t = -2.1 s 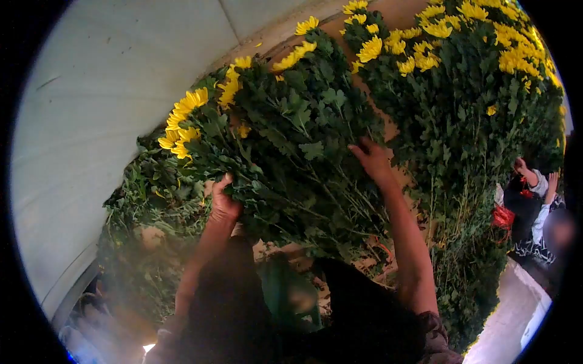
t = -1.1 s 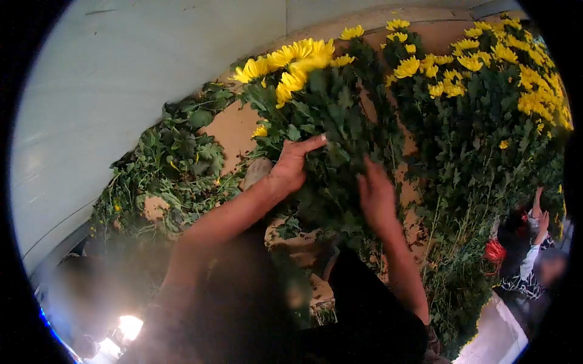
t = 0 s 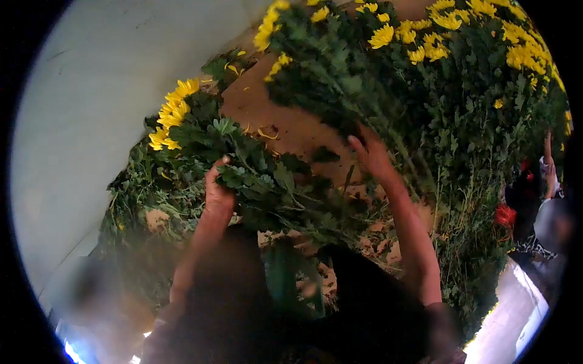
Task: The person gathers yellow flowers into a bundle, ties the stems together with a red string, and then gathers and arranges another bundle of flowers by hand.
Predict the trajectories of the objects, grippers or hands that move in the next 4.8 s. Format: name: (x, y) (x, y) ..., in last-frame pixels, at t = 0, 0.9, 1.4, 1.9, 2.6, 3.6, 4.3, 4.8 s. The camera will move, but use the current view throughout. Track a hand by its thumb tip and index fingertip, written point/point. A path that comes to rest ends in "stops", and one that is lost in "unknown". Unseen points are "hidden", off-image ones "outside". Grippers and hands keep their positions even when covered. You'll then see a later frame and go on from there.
bundle of yellow chrysanthemums: (239, 168) (251, 162) (275, 142) (277, 133) (281, 128) (317, 108) hidden (364, 341)
left hand: (223, 160)/(233, 157) (237, 154)/(243, 151) (250, 146)/(260, 140) (261, 150)/(276, 139) (275, 159)/(279, 142) (324, 152)/(329, 138) unknown
right hand: (349, 143)/(356, 127) (357, 124)/(371, 107) (354, 191)/(364, 161) (328, 200)/(333, 166) (331, 185)/(335, 169) (340, 190)/(356, 156) unknown

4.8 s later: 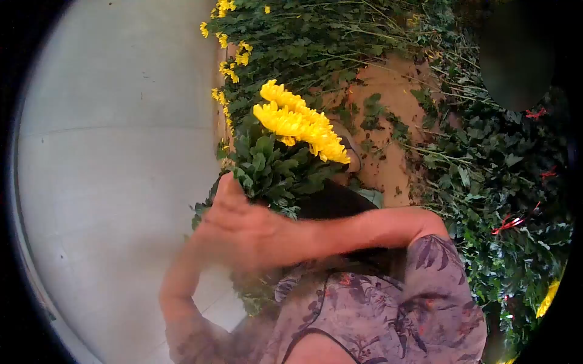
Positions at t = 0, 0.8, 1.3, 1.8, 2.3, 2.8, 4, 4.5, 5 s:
bundle of yellow chrysanthemums: (273, 164) (270, 174) (255, 183) (254, 207) (262, 183) (241, 149) (277, 146) (275, 157) (272, 159)
red string: hidden hidden (350, 92) (350, 92) (346, 96) hidden hidden (213, 156) (220, 164)
left hand: (259, 197)/(252, 160) (278, 200)/(254, 161) (246, 206)/(234, 187) (233, 232)/(219, 209) (245, 205)/(226, 179) (228, 208)/(215, 178) (244, 196)/(234, 171) (247, 195)/(235, 173) (236, 185)/(235, 180)
right hand: (242, 271)/(217, 244) (322, 74)/(317, 61) (364, 162)/(368, 161) (345, 106)/(352, 104) (359, 105)/(359, 108) unknown

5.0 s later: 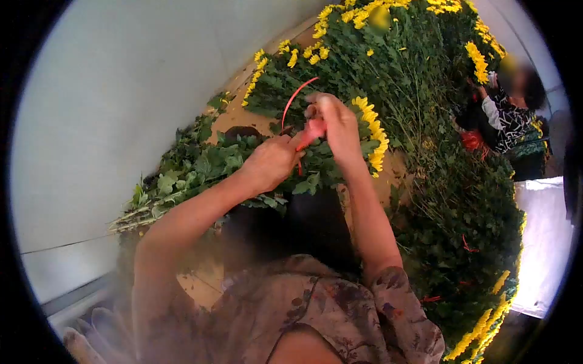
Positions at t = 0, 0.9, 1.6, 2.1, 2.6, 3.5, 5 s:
red string: (308, 130) (313, 127) hidden hidden hidden hidden (281, 152)
left hand: (296, 156)/(295, 151) (286, 170)/(283, 167) (283, 134)/(284, 137) (282, 161)/(284, 150) (275, 142)/(276, 139) (286, 141)/(287, 139) (277, 146)/(281, 141)
right hand: (317, 105)/(306, 106) (298, 143)/(291, 146) (297, 151)/(296, 144) (296, 159)/(290, 150) (296, 158)/(293, 152) (298, 140)/(296, 132) (308, 154)/(305, 151)

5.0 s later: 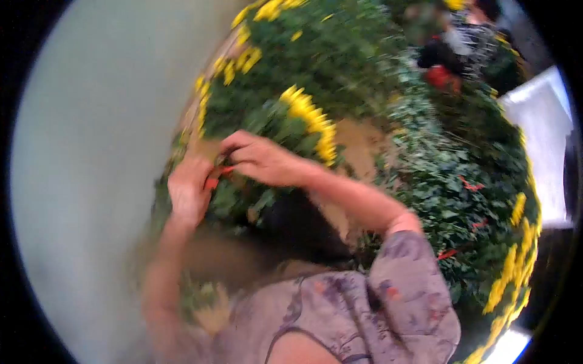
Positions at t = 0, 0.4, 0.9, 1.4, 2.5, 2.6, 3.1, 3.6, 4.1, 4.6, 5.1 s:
bundle of yellow chrysanthemums: (241, 168) (241, 168) (241, 168) (241, 168) (241, 168) (241, 168) (241, 168) (241, 168) (216, 225) (245, 160) (428, 81)
red string: (219, 176) (230, 172) (227, 177) hidden (238, 183) (237, 187) (242, 176) (246, 178) (296, 145) (359, 107) (419, 74)
left hand: (214, 171)/(214, 166) (221, 168)/(217, 174) (209, 148)/(212, 164) (210, 163)/(209, 175) (218, 190)/(221, 188) (219, 193)/(221, 189) (231, 181)/(226, 175) (223, 201)/(220, 197) (245, 231)/(236, 216) (165, 244)/(139, 241) (193, 243)/(183, 234)
right hand: (243, 167)/(239, 166) (249, 194)/(249, 194) (247, 202)/(256, 195) (253, 214)/(258, 210) (237, 189)/(235, 179) (237, 190)/(236, 182) (241, 186)/(243, 176) (248, 172)/(247, 159) (259, 202)/(222, 183) (302, 149)/(273, 124) (435, 74)/(425, 62)

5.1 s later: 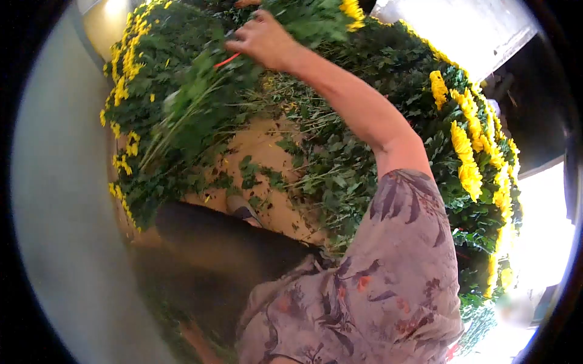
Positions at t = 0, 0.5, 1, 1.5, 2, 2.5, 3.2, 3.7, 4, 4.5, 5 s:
bundle of yellow chrysanthemums: (237, 59) (342, 94) (329, 106) (329, 106) hidden hidden hidden hidden hidden hidden hidden
red string: (228, 60) (367, 104) hidden hidden hidden hidden hidden hidden hidden hidden hidden
left hand: (192, 318)/(181, 316) (206, 314)/(193, 312) (214, 295)/(204, 292) (215, 276)/(206, 273) (178, 264)/(170, 263) (173, 266)/(169, 265) (152, 215)/(158, 211) (169, 225)/(165, 218) (150, 218)/(156, 214) (163, 225)/(152, 220) (172, 230)/(161, 223)
right hand: (249, 46)/(234, 44) (331, 70)/(333, 60) (264, 210)/(260, 206) (269, 204)/(267, 197) (244, 232)/(238, 228) (241, 193)/(234, 188) (201, 204)/(197, 198) (175, 199)/(167, 192) (183, 209)/(175, 207) (166, 181)/(160, 177) (182, 204)/(180, 200)

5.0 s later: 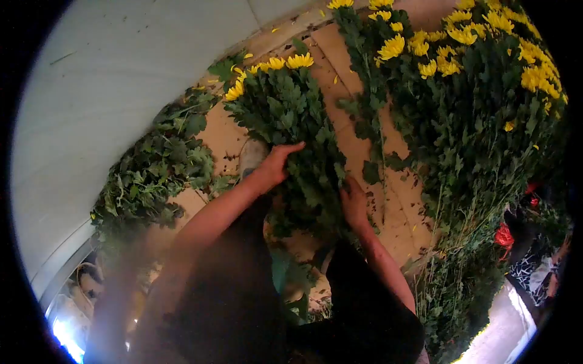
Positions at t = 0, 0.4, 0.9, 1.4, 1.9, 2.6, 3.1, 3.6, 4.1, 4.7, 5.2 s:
bundle of yellow chrysanthemums: (301, 146) (295, 145) (302, 141) (313, 136) (306, 145) (301, 147) (299, 146) (295, 143) (294, 153) (308, 159) (300, 161)
single yellow chrysanthemum stem: hidden hidden (404, 102) (382, 120) (372, 123) (404, 127) (380, 172) stops
left hand: (294, 171)/(302, 147) (298, 171)/(303, 145) (307, 158)/(312, 134) (317, 155)/(319, 136) (302, 144)/(305, 136) (288, 144)/(295, 141) (284, 145)/(292, 139) (285, 141)/(295, 141) (279, 161)/(284, 148) (288, 160)/(293, 150) (280, 160)/(284, 146)
right hand: (343, 188)/(348, 175) (373, 150)/(382, 137) (393, 159)/(408, 145) (347, 185)/(350, 163) (371, 175)/(383, 156) (404, 158)/(416, 140) (475, 140)/(493, 131) (418, 147)/(431, 131) (426, 157)/(446, 140) (503, 161)/(521, 161) (420, 168)/(433, 152)

